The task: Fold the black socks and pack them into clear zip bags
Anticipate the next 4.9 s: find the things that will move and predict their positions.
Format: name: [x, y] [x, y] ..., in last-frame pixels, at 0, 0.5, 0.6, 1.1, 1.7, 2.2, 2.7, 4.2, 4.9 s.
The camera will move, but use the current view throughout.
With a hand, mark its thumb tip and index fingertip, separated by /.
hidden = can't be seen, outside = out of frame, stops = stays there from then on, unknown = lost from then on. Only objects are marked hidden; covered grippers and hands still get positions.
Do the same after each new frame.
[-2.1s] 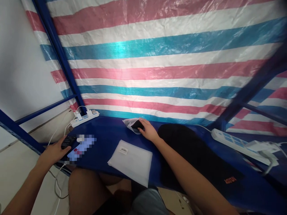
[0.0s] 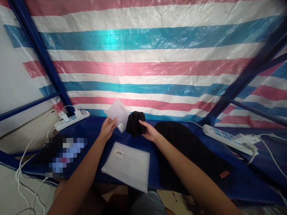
black knit garment with orange logo: [135, 124] [134, 123] [134, 124] [131, 127] [132, 127] [141, 119] [143, 121] [129, 133] [141, 122]
clear zip bag: [117, 114] [120, 116] [119, 113] [124, 119] [122, 119] [115, 116] [117, 121] [122, 122] [124, 118]
left hand: [117, 120]/[116, 116] [112, 117]/[112, 117] [110, 116]/[109, 115] [120, 123]/[120, 121] [116, 120]/[117, 118] [99, 110]/[100, 110] [110, 117]/[106, 114] [126, 127]/[130, 126] [116, 120]/[117, 120]
right hand: [139, 121]/[137, 122] [138, 123]/[137, 122] [137, 124]/[136, 121] [138, 133]/[130, 123] [138, 133]/[130, 122] [142, 120]/[142, 118] [146, 119]/[144, 121] [136, 137]/[126, 128] [145, 125]/[140, 117]

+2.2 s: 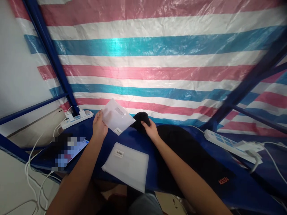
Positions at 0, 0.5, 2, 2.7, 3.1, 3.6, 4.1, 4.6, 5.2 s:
black knit garment with orange logo: [141, 121] [143, 123] [130, 134] [141, 125] [139, 124] [144, 123] [141, 124] [141, 124] [136, 119]
clear zip bag: [117, 117] [118, 122] [123, 123] [125, 120] [123, 120] [120, 128] [131, 170] [129, 169] [127, 168]
left hand: [102, 111]/[103, 111] [112, 118]/[109, 115] [127, 128]/[130, 127] [117, 121]/[118, 121] [116, 116]/[115, 115] [110, 120]/[108, 116] [111, 164]/[117, 168] [107, 169]/[115, 168] [127, 114]/[132, 113]
right hand: [142, 123]/[142, 121] [146, 121]/[144, 123] [136, 139]/[127, 130] [145, 128]/[141, 119] [143, 124]/[143, 123] [146, 122]/[146, 121] [145, 123]/[145, 121] stops

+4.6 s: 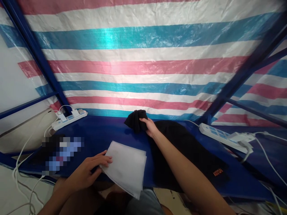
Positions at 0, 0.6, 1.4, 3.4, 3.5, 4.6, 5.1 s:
black knit garment with orange logo: [136, 121] [130, 116] [192, 152] [188, 154] stops
stack of clear zip bags: [126, 165] [126, 165] [126, 165] [129, 117] [128, 119] [131, 123] [133, 122]
left hand: [102, 169]/[111, 168] [121, 111]/[126, 110] [176, 120]/[178, 113] [124, 116]/[123, 115] [124, 117]/[122, 115] [124, 120]/[125, 119] [127, 122]/[125, 115]
right hand: [140, 119]/[140, 118] [141, 117]/[139, 116] [222, 165]/[219, 154] [138, 114]/[137, 111] [137, 117]/[135, 118] [140, 119]/[139, 122] [142, 118]/[139, 120]

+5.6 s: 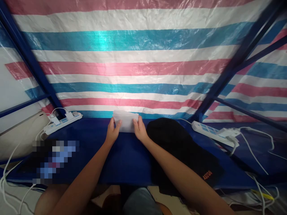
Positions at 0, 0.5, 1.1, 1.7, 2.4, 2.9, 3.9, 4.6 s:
stack of clear zip bags: [126, 121] [126, 127] [128, 136] [129, 134] [129, 132] [128, 136] [126, 127] [126, 128]
left hand: [121, 121]/[120, 119] [120, 121]/[117, 118] [130, 128]/[131, 124] [133, 135]/[133, 127] [138, 140]/[134, 128] [125, 125]/[121, 116] [116, 119]/[115, 120] [114, 118]/[115, 121]
right hand: [135, 120]/[133, 116] [134, 119]/[133, 123] [132, 119]/[129, 125] [133, 127]/[132, 120] [133, 128]/[133, 121] [131, 127]/[126, 122] [133, 120]/[137, 113] [133, 121]/[136, 114]

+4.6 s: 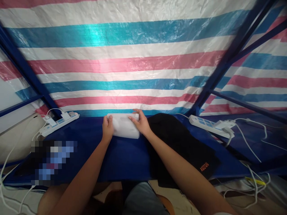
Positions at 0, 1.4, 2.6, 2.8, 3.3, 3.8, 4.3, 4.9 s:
black knit garment with orange logo: [180, 145] [180, 145] [180, 145] [180, 145] [180, 145] [191, 146] [128, 150] [126, 158]
stack of clear zip bags: [124, 125] [125, 126] [112, 135] [100, 131] [92, 131] stops
left hand: [111, 116]/[112, 119] [114, 118]/[114, 121] [128, 133]/[127, 132] [116, 125]/[114, 126] [106, 125]/[106, 124] [104, 124]/[104, 123] [117, 149]/[120, 150] [102, 184]/[115, 175]
right hand: [130, 118]/[133, 111] [135, 115]/[134, 115] [130, 124]/[128, 122] [129, 125]/[128, 122] [155, 134]/[152, 127] [169, 130]/[166, 126] [136, 188]/[126, 172] [169, 186]/[153, 173]

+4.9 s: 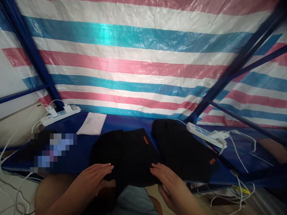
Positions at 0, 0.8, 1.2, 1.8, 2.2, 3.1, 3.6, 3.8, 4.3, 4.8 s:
black knit garment with orange logo: [125, 155] [128, 142] [130, 152] [138, 136] [132, 131] [132, 126] [130, 122] stops
left hand: [99, 178]/[113, 171] [111, 137]/[112, 135] [122, 169]/[131, 161] [131, 144]/[135, 139] [129, 125]/[127, 124] [125, 124]/[126, 121] [125, 131]/[127, 127] [128, 130]/[127, 127] [127, 124]/[125, 128] [127, 129]/[129, 127]
right hand: [162, 186]/[149, 172] [141, 130]/[140, 131] [123, 138]/[123, 126] [130, 126]/[123, 128] [130, 126]/[131, 121] [136, 124]/[135, 116] [132, 132]/[131, 130] [131, 129]/[131, 129] [130, 128]/[126, 126] [130, 130]/[128, 126]

